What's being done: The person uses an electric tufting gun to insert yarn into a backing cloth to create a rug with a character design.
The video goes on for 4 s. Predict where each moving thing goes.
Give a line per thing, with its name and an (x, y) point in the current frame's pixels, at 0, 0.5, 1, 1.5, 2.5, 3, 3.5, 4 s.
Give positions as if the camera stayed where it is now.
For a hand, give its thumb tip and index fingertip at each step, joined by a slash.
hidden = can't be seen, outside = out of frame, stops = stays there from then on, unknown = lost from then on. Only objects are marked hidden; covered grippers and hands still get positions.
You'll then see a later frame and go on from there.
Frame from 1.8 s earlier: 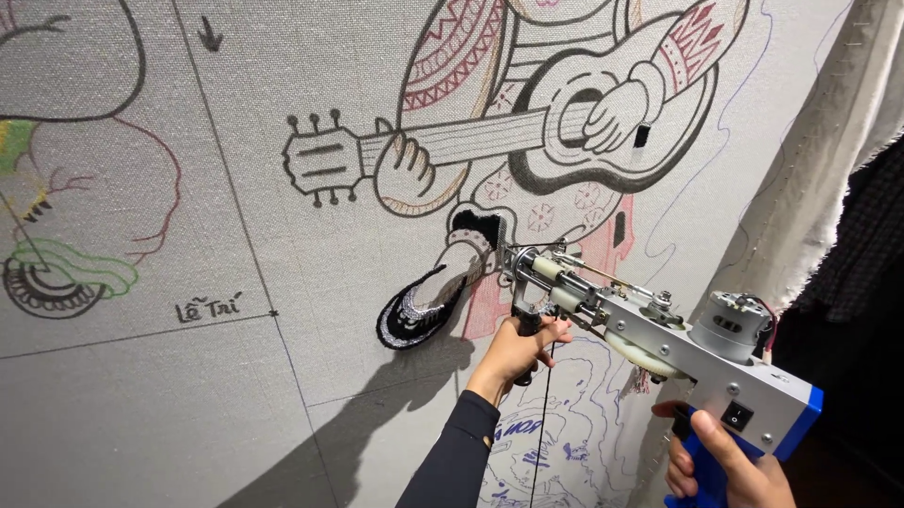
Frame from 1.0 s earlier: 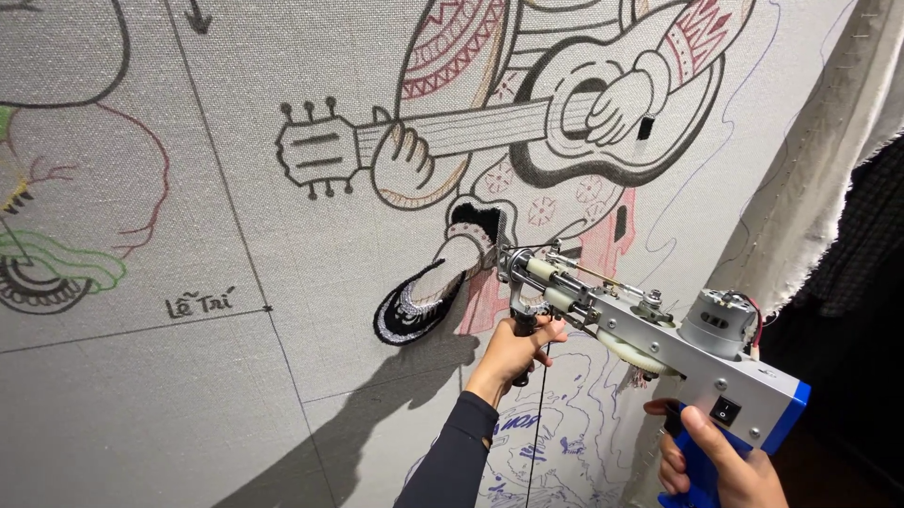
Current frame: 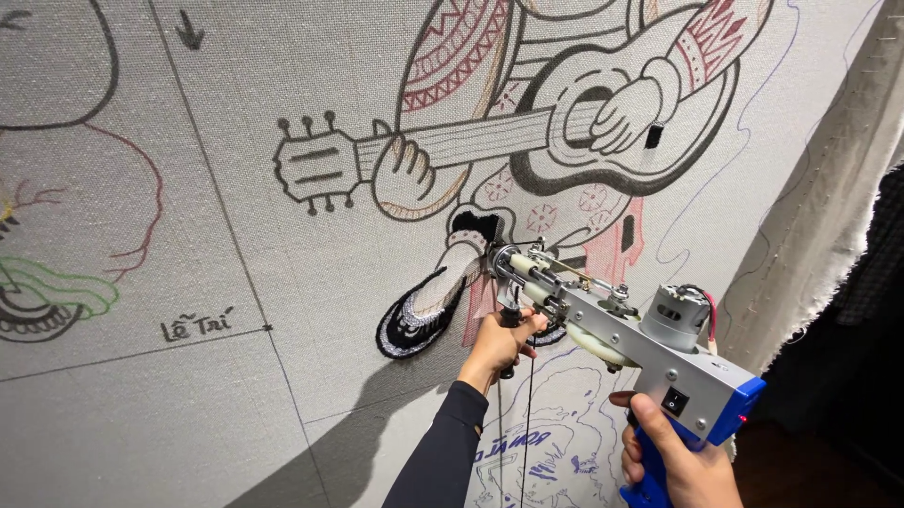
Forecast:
silver and blue electric tufting gun: (624, 343) (618, 325) (624, 325) (691, 362) (704, 366) (708, 359) (697, 365) (702, 368)
left hand: (543, 318)/(538, 318) (538, 301)/(533, 304) (542, 298)/(536, 296) (575, 326)/(577, 325) (529, 305)/(513, 296) (501, 257)/(496, 255) (504, 273)/(495, 264) (487, 253)/(479, 248)
right hand: (635, 400)/(620, 404) (627, 372)/(617, 393) (631, 375)/(613, 382) (742, 436)/(715, 421) (745, 434)/(720, 422) (748, 431)/(716, 420) (740, 435)/(709, 424) (746, 441)/(715, 424)

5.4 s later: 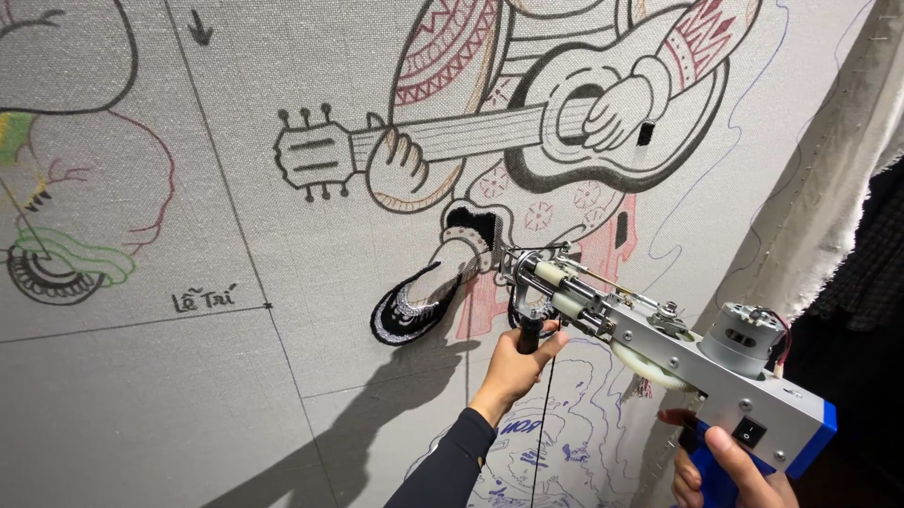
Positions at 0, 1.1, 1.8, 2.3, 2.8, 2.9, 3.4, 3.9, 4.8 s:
silver and blue electric tufting gun: (674, 361) (649, 352) (630, 346) (601, 325) (605, 319) (606, 318) (613, 313) (624, 306) (678, 347)
left hand: (564, 337)/(560, 331) (554, 334)/(557, 333) (542, 322)/(540, 327) (524, 306)/(521, 306) (527, 294)/(524, 290) (529, 293)/(525, 288) (531, 287)/(528, 285) (533, 279)/(530, 277) (572, 322)/(566, 327)
right hand: (710, 429)/(681, 419) (681, 415)/(660, 412) (648, 403)/(637, 398) (608, 377)/(597, 389) (607, 371)/(600, 385) (608, 367)/(603, 383) (614, 364)/(607, 379) (622, 359)/(614, 377) (708, 423)/(674, 405)

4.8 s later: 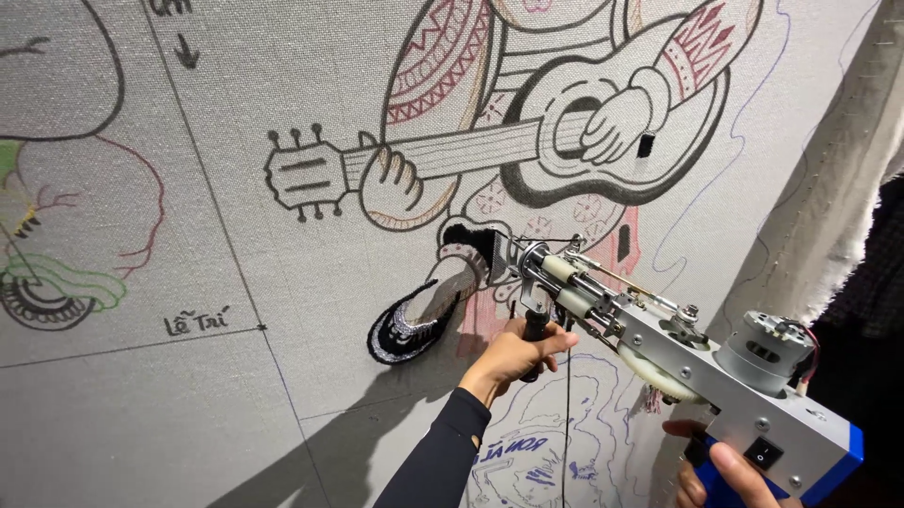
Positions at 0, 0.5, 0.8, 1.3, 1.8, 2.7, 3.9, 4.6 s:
silver and blue electric tufting gun: (682, 367) (704, 377) (694, 382) (670, 384) (659, 381) (614, 364) (609, 347) (621, 335)
left hand: (572, 340)/(566, 345) (550, 330)/(541, 315) (485, 276)/(500, 280) (544, 372)/(540, 338) (558, 360)/(561, 367) (540, 339)/(537, 340) (533, 317)/(529, 310) (541, 306)/(536, 298)
right hand: (716, 448)/(681, 427) (745, 461)/(705, 439) (736, 464)/(696, 441) (708, 463)/(679, 448) (688, 453)/(661, 445) (621, 427)/(626, 411) (608, 405)/(616, 398) (623, 398)/(620, 410)

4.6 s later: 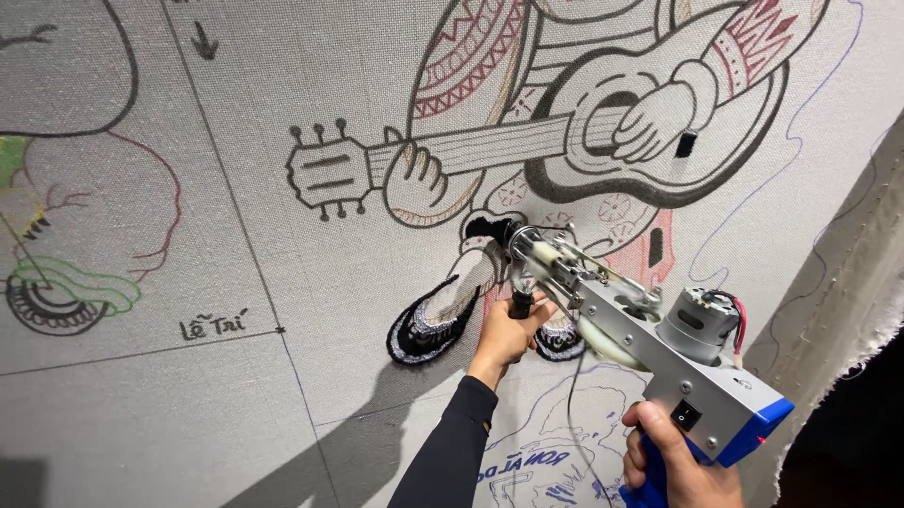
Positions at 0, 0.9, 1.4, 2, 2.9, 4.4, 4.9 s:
silver and blue electric tufting gun: (638, 341) (692, 373) (704, 391) (678, 396) (626, 377) (639, 369) (706, 402)
left hand: (555, 308)/(550, 300) (581, 334)/(580, 335) (592, 357)/(596, 354) (578, 370)/(580, 375) (546, 342)/(540, 349) (555, 332)/(549, 321) (595, 356)/(591, 360)
right hand: (640, 407)/(636, 419) (718, 456)/(689, 430) (731, 473)/(705, 447) (705, 468)/(679, 456) (624, 434)/(614, 441) (643, 437)/(634, 433) unknown

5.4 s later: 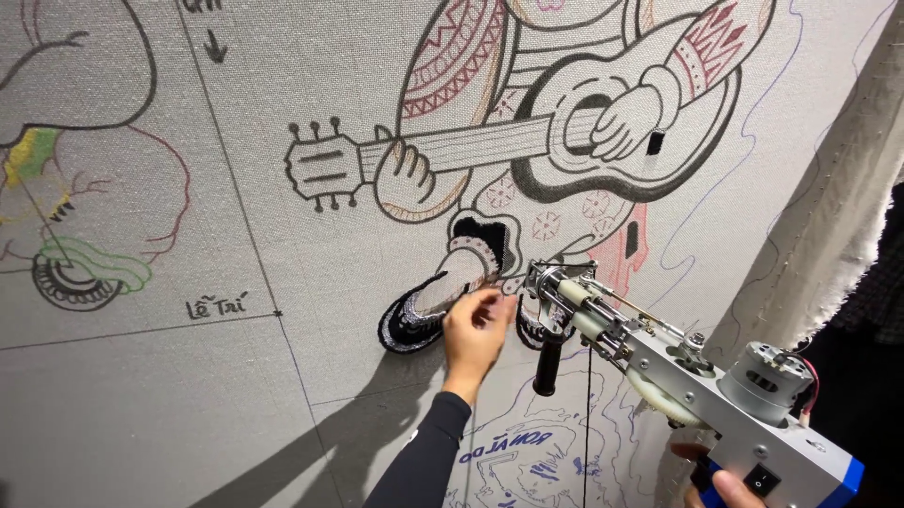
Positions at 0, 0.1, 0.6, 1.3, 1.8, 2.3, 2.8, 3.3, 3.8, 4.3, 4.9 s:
silver and blue electric tufting gun: (692, 391) (695, 390) (680, 393) (653, 387) (649, 386) (628, 373) (629, 376) (660, 388) (653, 382) (616, 363) (600, 349)
left hand: (513, 302)/(504, 297) (503, 284)/(490, 275) (519, 331)/(516, 323) (561, 356)/(559, 356) (558, 358)/(555, 354) (548, 348)/(546, 346) (544, 345)/(539, 341) (560, 354)/(557, 351) (555, 350)/(552, 347) (536, 335)/(532, 338) (521, 320)/(521, 319)
right hand: (729, 467)/(698, 450) (725, 463)/(693, 446) (703, 460)/(671, 446) (677, 450)/(649, 441) (677, 444)/(650, 436) (641, 436)/(656, 403) (636, 444)/(631, 429) (687, 455)/(660, 444) (678, 448)/(658, 439) (613, 422)/(604, 418) (594, 396)/(582, 408)

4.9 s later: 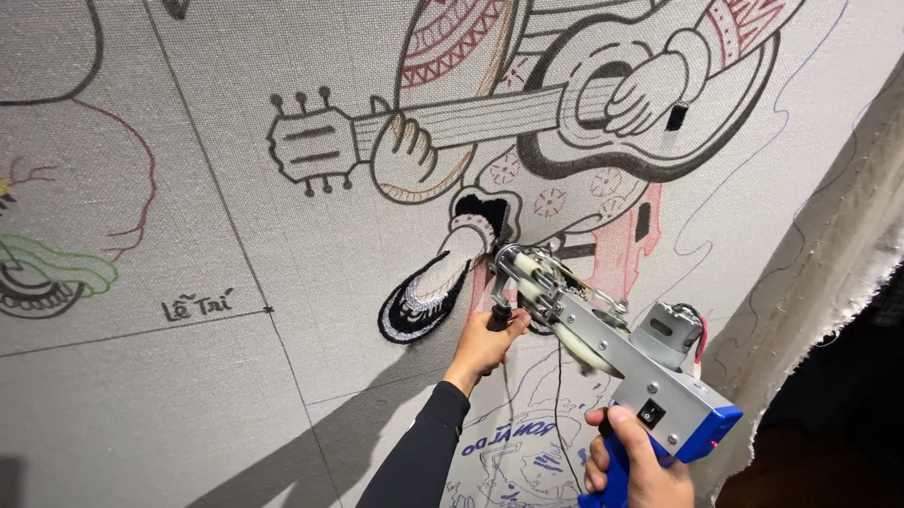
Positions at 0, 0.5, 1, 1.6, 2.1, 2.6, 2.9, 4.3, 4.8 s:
silver and blue electric tufting gun: (614, 353) (613, 343) (621, 342) (629, 343) (635, 341) (637, 338) (637, 335) (685, 353) (723, 383)
left hand: (527, 319)/(526, 316) (529, 310)/(527, 307) (532, 307)/(531, 304) (538, 304)/(535, 312) (541, 302)/(540, 308) (540, 296)/(541, 304) (541, 290)/(541, 296) (571, 318)/(571, 304) (599, 337)/(599, 333)
right hand: (613, 409)/(598, 420) (607, 401)/(593, 410) (616, 406)/(603, 412) (628, 407)/(625, 413) (636, 409)/(637, 410) (635, 406)/(627, 414) (634, 405)/(629, 414) unknown

